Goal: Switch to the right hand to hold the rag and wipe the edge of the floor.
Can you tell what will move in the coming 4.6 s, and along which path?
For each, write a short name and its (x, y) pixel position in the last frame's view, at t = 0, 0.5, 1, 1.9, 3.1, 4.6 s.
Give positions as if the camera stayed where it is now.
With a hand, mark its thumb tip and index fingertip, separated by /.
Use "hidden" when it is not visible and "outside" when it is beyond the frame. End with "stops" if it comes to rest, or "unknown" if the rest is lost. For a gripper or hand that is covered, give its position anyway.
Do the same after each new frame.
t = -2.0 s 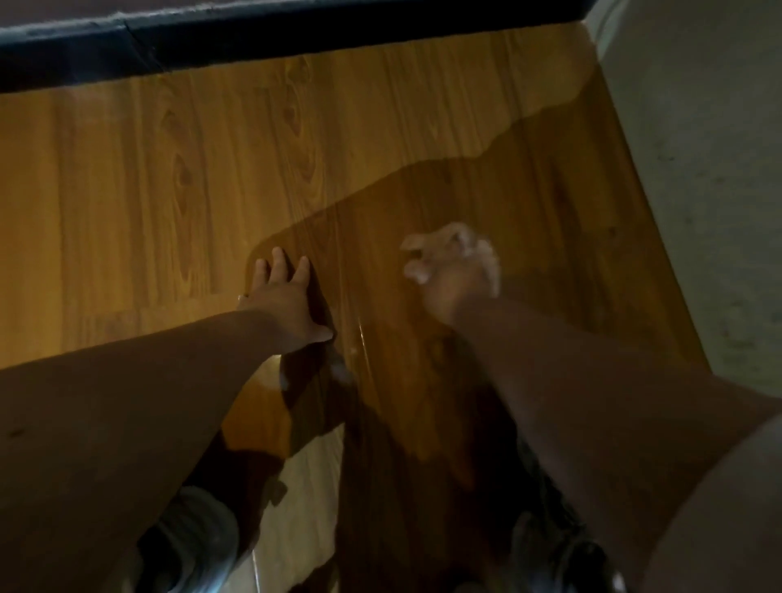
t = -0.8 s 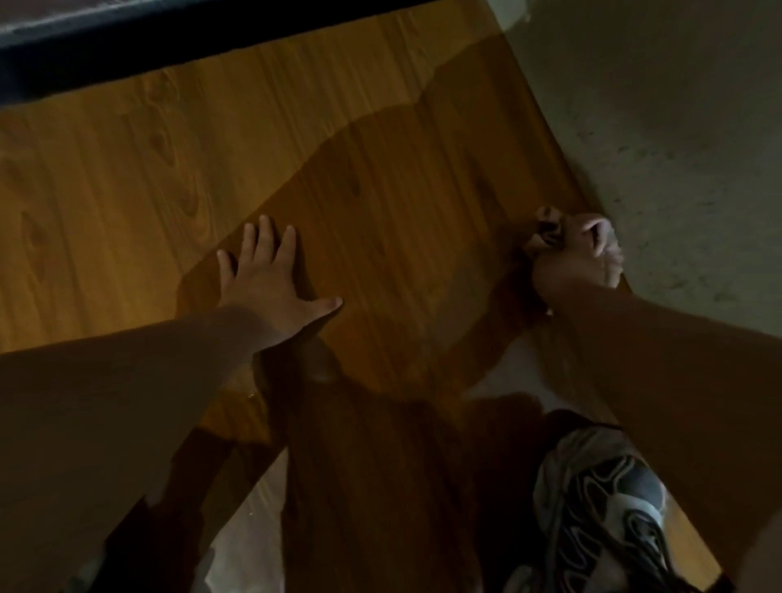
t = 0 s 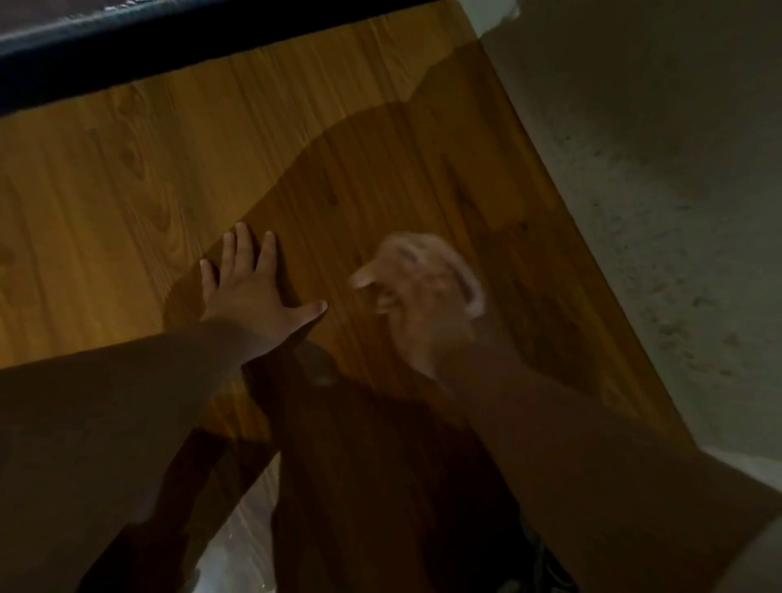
pale pink rag: (419, 269) (436, 204) (481, 158) (381, 167) (369, 356) (316, 148)
left hand: (328, 298)/(268, 224) (307, 266)/(260, 173) (307, 265)/(259, 171) (311, 260)/(262, 167) (277, 449)/(257, 357) (266, 239)/(224, 160)
right hand: (394, 293)/(374, 260) (416, 222)/(386, 191) (451, 174)/(445, 145) (370, 200)/(336, 167) (347, 394)/(339, 350) (311, 187)/(270, 155)

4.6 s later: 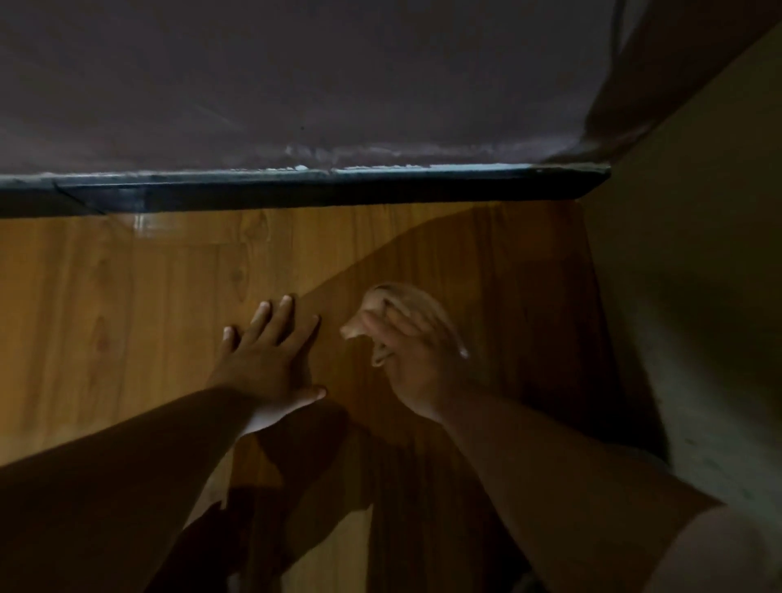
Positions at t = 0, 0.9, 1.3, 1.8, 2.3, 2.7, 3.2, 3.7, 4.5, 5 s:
pale pink rag: (401, 314) (568, 259) (458, 243) (543, 208) (521, 213) (544, 208) (528, 238) (367, 338) (460, 280) (334, 304)
left hand: (328, 389)/(312, 303) (319, 322)/(260, 247) (379, 302)/(334, 223) (375, 297)/(329, 223) (343, 293)/(310, 234) (341, 288)/(310, 229) (314, 305)/(289, 243) (306, 362)/(285, 292) (285, 430)/(267, 353) (249, 377)/(208, 279)
right hand: (385, 349)/(356, 311) (543, 286)/(549, 249) (453, 264)/(429, 236) (517, 208)/(525, 195) (501, 232)/(478, 208) (505, 218)/(512, 197) (506, 255)/(491, 216) (357, 376)/(324, 331) (432, 309)/(415, 280) (325, 338)/(270, 325)

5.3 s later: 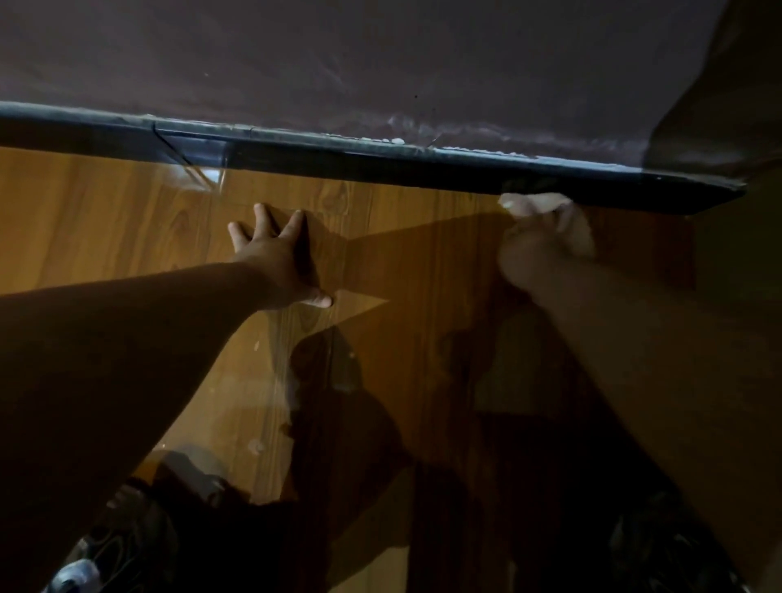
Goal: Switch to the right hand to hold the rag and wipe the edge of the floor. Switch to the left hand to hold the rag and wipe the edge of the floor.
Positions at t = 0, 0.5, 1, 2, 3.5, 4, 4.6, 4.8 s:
pale pink rag: (549, 220) (521, 218) (371, 270) (403, 325) (302, 194) (339, 212) (318, 213) (253, 219)
left hand: (331, 303)/(300, 205) (332, 303)/(307, 208) (344, 302)/(322, 213) (407, 342)/(415, 293) (323, 199)/(305, 192) (329, 227)/(331, 185) (310, 233)/(304, 187) (274, 237)/(240, 202)
right hand: (489, 244)/(496, 212) (500, 237)/(489, 205) (416, 235)/(399, 203) (475, 270)/(487, 228) (490, 252)/(500, 213) (507, 254)/(521, 219) (492, 261)/(505, 223) (474, 294)/(485, 249)

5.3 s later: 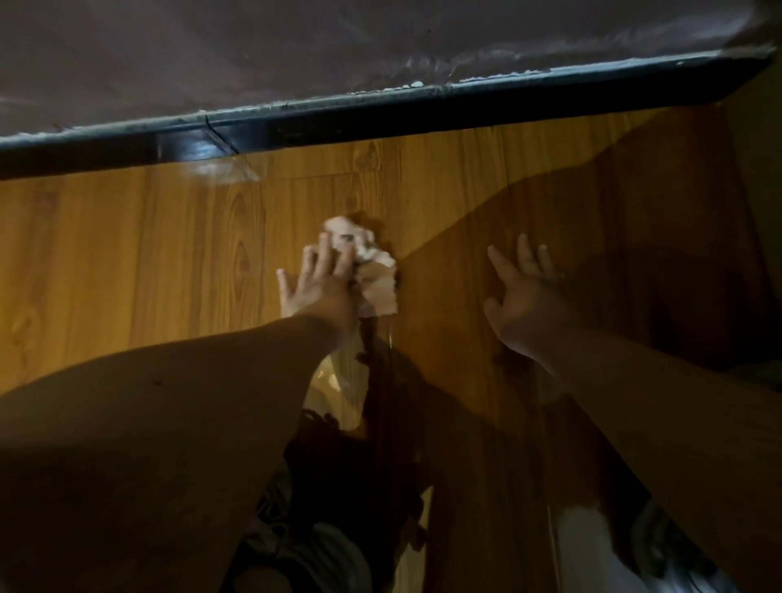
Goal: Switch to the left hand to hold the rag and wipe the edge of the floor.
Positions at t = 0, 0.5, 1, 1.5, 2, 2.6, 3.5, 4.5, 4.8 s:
pale pink rag: (360, 264) (348, 283) (420, 393) (265, 292) (295, 238) (285, 204) (248, 175) (154, 197) (219, 260)
left hand: (354, 289)/(349, 235) (366, 315)/(345, 277) (377, 415)/(430, 374) (270, 318)/(255, 278) (286, 266)/(296, 225) (278, 232)/(284, 188) (252, 202)/(262, 165) (155, 221)/(146, 186) (202, 296)/(223, 247)
right hand: (487, 293)/(493, 240) (444, 354)/(488, 272) (473, 384)/(481, 321) (403, 357)/(434, 296) (417, 307)/(431, 259) (387, 252)/(400, 207) (359, 224)/(371, 182) (305, 245)/(316, 207) (301, 231)/(316, 192)

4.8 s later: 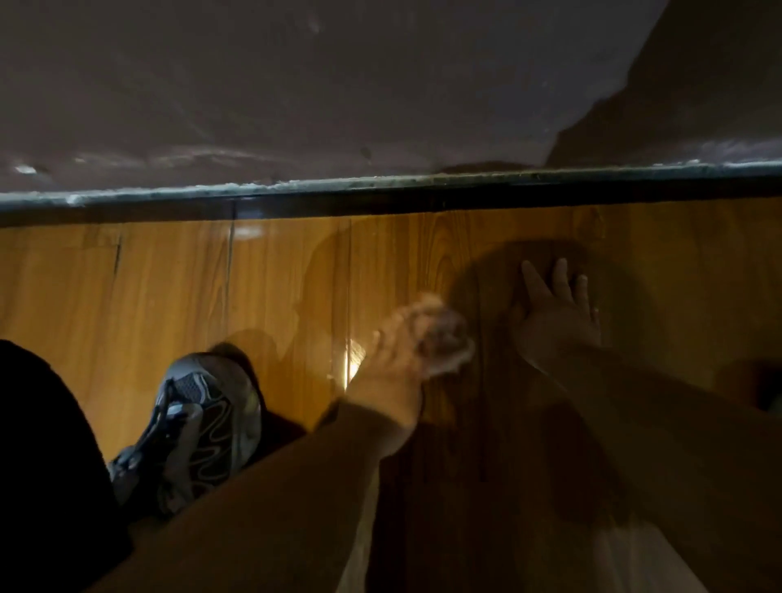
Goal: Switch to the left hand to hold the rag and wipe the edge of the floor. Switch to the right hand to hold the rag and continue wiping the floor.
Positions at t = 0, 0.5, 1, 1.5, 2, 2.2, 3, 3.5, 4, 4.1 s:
pale pink rag: (433, 335) (258, 337) (241, 349) (385, 389) (395, 444) (301, 391) (369, 380) (318, 347) (246, 404) (280, 377)
left hand: (411, 374)/(442, 322) (283, 380)/(246, 336) (259, 386)/(231, 343) (368, 434)/(377, 373) (377, 476)/(385, 423) (292, 419)/(289, 367) (202, 428)/(156, 406) (168, 429)/(132, 401) (148, 402)/(124, 379) (143, 398)/(121, 373)
right hand: (515, 302)/(526, 257) (448, 352)/(442, 306) (462, 373)/(449, 325) (444, 382)/(442, 326) (414, 381)/(406, 331) (386, 373)/(377, 325) (364, 403)/(367, 362) (314, 410)/(312, 394) (273, 393)/(249, 363) (307, 361)/(293, 326)

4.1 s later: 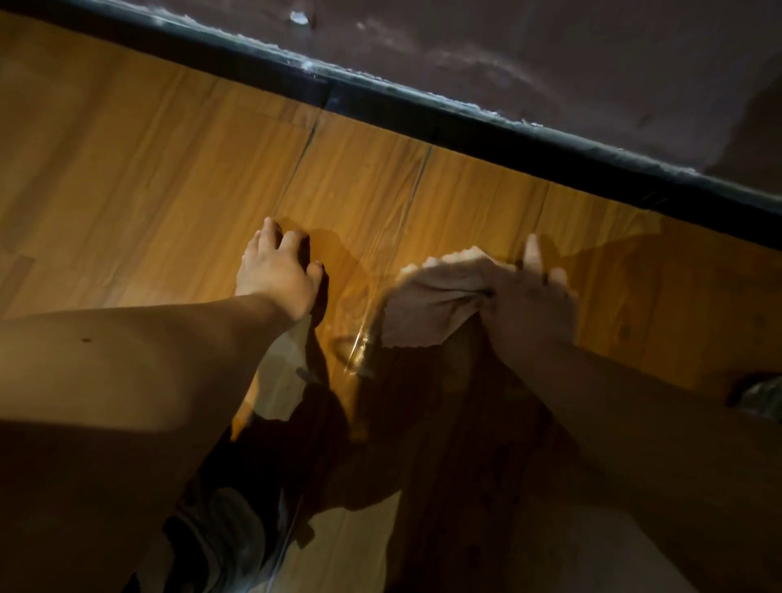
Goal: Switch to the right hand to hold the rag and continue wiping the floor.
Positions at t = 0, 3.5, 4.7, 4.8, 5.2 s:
pale pink rag: (446, 295) (304, 208) (352, 150) (392, 133) (345, 276)
left hand: (315, 258)/(297, 228) (261, 187)/(248, 129) (248, 174)/(214, 134) (243, 179)/(215, 144) (251, 198)/(235, 166)
right hand: (485, 290)/(481, 253) (293, 228)/(265, 218) (341, 172)/(324, 152) (384, 154)/(370, 132) (331, 312)/(302, 280)

